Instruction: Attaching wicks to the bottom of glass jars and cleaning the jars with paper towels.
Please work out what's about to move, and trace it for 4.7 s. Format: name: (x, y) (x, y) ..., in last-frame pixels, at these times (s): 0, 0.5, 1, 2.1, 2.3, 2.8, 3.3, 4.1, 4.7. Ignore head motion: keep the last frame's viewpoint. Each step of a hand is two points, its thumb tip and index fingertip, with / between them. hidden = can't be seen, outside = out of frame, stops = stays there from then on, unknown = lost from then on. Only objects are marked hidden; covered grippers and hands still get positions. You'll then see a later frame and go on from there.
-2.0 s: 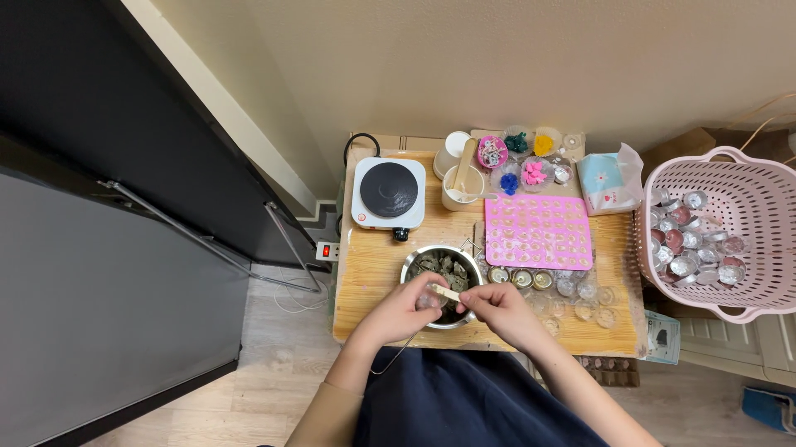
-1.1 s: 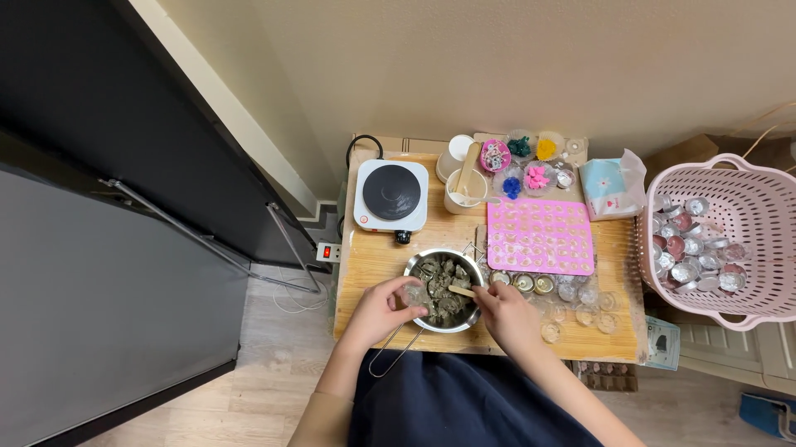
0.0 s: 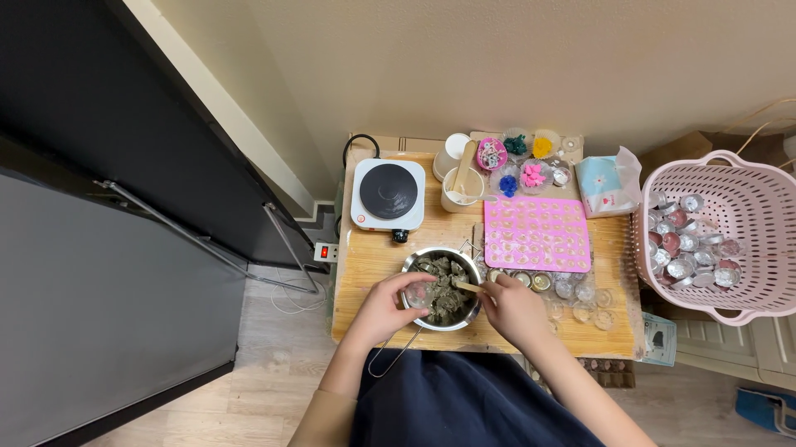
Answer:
steel melting pot with wax chunks: (440, 288) (440, 288) (440, 288) (436, 292) (438, 295) (376, 212) (398, 198) (395, 190) (391, 185)
thin wooden craft stick: (470, 287) (479, 290) (559, 305) (575, 312) (559, 303) (534, 247) (488, 200) (489, 192) (489, 192)
small clear candle jar: (418, 294) (448, 301) (532, 310) stops
left hand: (429, 315)/(434, 280) (461, 324)/(458, 288) (467, 325)/(469, 283) (407, 353)/(399, 339) (399, 354)/(395, 345) (359, 284)/(351, 278) (377, 266)/(371, 257) (381, 262)/(370, 247) (374, 254)/(366, 242)
right hand: (480, 296)/(485, 290) (469, 302)/(471, 306) (548, 307)/(548, 303) (564, 311)/(569, 312) (553, 308)/(557, 308) (524, 246)/(534, 246) (480, 200)/(496, 188) (428, 254)/(436, 241) (408, 236)/(400, 243)

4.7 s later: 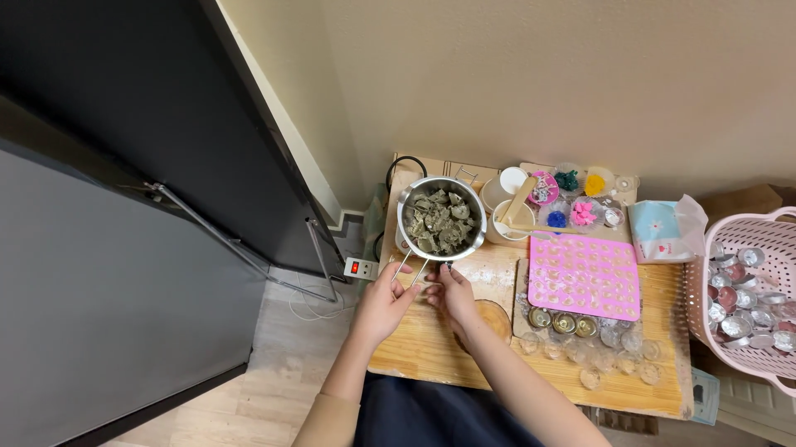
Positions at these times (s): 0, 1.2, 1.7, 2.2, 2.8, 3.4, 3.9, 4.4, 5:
steel melting pot with wax chunks: (442, 219) (441, 218) (443, 218) (461, 223) (461, 223) (424, 209) stops
white paper towel: (690, 220) (690, 220) (690, 220) (690, 220) (690, 220) (690, 220) (690, 220) (680, 231) (753, 213)
left hand: (417, 287)/(408, 273) (415, 286)/(406, 272) (417, 287)/(407, 270) (452, 285)/(439, 263) (482, 282)/(458, 255) (393, 276)/(382, 269) (433, 281)/(392, 241) (642, 288)/(654, 258) (629, 290)/(640, 257)
right hand: (445, 266)/(435, 272) (451, 265)/(429, 273) (455, 265)/(431, 271) (506, 302)/(482, 308) (712, 286)/(694, 284) (712, 297)/(693, 296) (697, 262)/(693, 257) (673, 231)/(673, 228) (773, 209)/(756, 217)

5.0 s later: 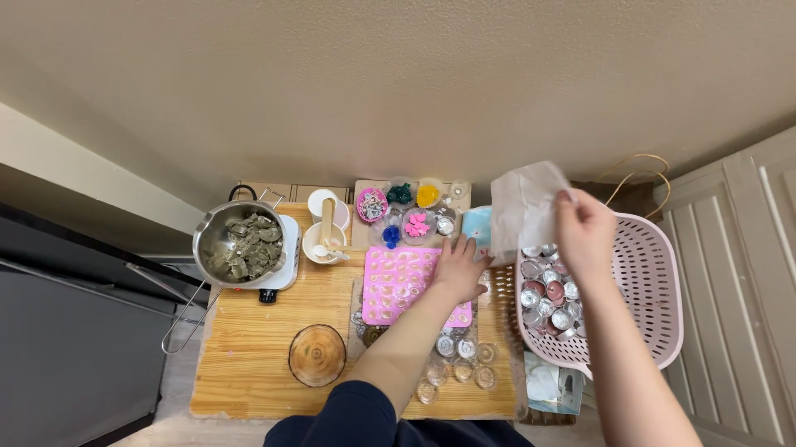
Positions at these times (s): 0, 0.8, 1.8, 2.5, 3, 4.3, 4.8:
white paper towel: (527, 209) (432, 366) outside outside (455, 423) (425, 446) outside
left hand: (481, 290)/(489, 255) (397, 359)/(403, 337) (337, 441)/(337, 429) outside (368, 392)/(358, 362) (414, 436)/(408, 393) outside/(432, 417)
right hand: (560, 198)/(553, 207) (482, 337)/(475, 346) (382, 438)/(369, 435) outside/(392, 445) (469, 408)/(456, 401) (459, 405)/(431, 398) (442, 416)/(435, 411)

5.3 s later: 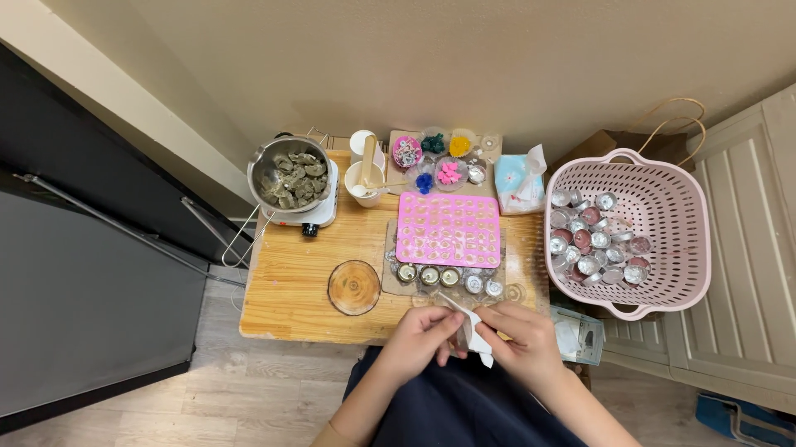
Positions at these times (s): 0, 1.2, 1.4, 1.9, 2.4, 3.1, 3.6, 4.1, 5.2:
thin wooden craft stick: (392, 185) (392, 185) (392, 185) (392, 185) (392, 185) (392, 185) (392, 185) (392, 185) (403, 204)
small clear candle jar: (458, 333) (471, 317) (474, 325) (471, 315) hidden hidden hidden hidden hidden
white paper towel: (474, 332) (486, 312) (485, 320) (488, 315) (484, 322) (478, 307) (472, 343) (474, 322) (481, 317)
left hand: (459, 315)/(468, 329) (475, 311)/(477, 321) (473, 319)/(481, 325) (494, 333)/(484, 299) (490, 328)/(482, 290) (470, 295)/(465, 304) (482, 320)/(456, 306) (468, 296)/(462, 315) (386, 212)/(391, 199)
right hand: (478, 324)/(476, 310) (494, 307)/(492, 293) (488, 314)/(487, 299) (487, 308)/(488, 295) (482, 312)/(475, 311) (478, 299)/(479, 288) (463, 326)/(464, 337) (466, 316)/(468, 308) (483, 299)/(477, 311)

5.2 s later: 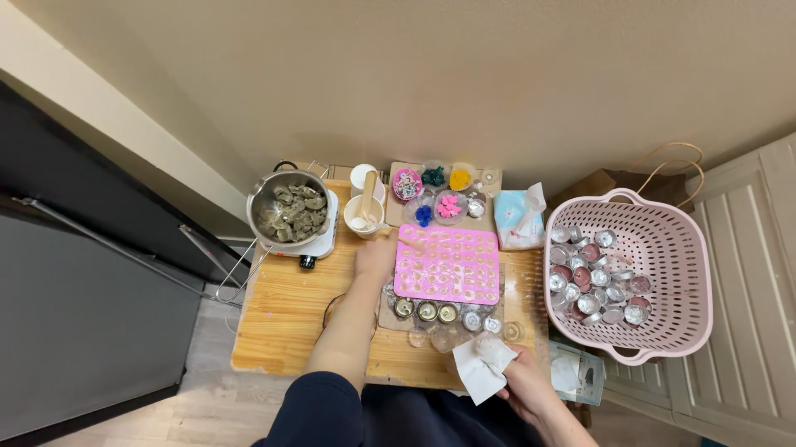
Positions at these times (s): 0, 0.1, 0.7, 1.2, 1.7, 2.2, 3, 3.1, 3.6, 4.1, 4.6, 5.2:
thin wooden craft stick: (405, 241) (407, 233) (367, 225) (369, 223) (365, 234) stops
white paper towel: (483, 366) (485, 363) (486, 354) (487, 357) (480, 335) (473, 350) (495, 362) (495, 356) (464, 359) (448, 376) (444, 363) (489, 345)
left hand: (388, 248)/(393, 234) (384, 244)/(386, 239) (357, 226)/(350, 231) (351, 219)/(350, 218) (360, 257)/(350, 242) (473, 337)/(462, 347) (430, 341)/(443, 336) (419, 325)/(445, 352) (442, 334)/(455, 361) (432, 329)/(445, 349) (424, 324)/(439, 346) (431, 317)/(432, 353)
right hand: (485, 348)/(479, 360) (489, 346)/(482, 357) (489, 338)/(484, 348) (490, 341)/(484, 352) (486, 331)/(477, 333) (468, 348)/(470, 335) (492, 349)/(478, 342) (500, 346)/(489, 335) (465, 351)/(472, 342) (453, 376)/(442, 364) (434, 360)/(435, 350) (485, 335)/(480, 321)

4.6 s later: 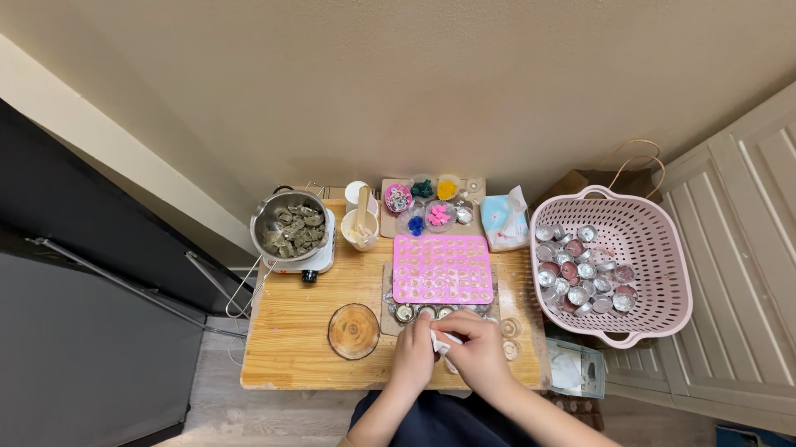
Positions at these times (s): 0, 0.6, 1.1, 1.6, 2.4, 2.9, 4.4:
small clear candle jar: hidden (438, 325) (415, 329) (386, 338) hidden hidden hidden
white paper towel: (443, 341) (481, 315) (474, 322) (497, 321) (507, 323) (506, 327) (447, 337)
left hand: (422, 312)/(438, 333) (427, 301)/(431, 335) (410, 306)/(423, 332) (398, 343)/(387, 324) (420, 347)/(409, 317) (417, 341)/(409, 315) (434, 343)/(425, 309)
right hand: (433, 340)/(434, 330) (476, 306)/(471, 294) (467, 318)/(461, 304) (494, 319)/(486, 304) (506, 319)/(499, 310) (504, 322)/(496, 310) (453, 347)/(444, 351)

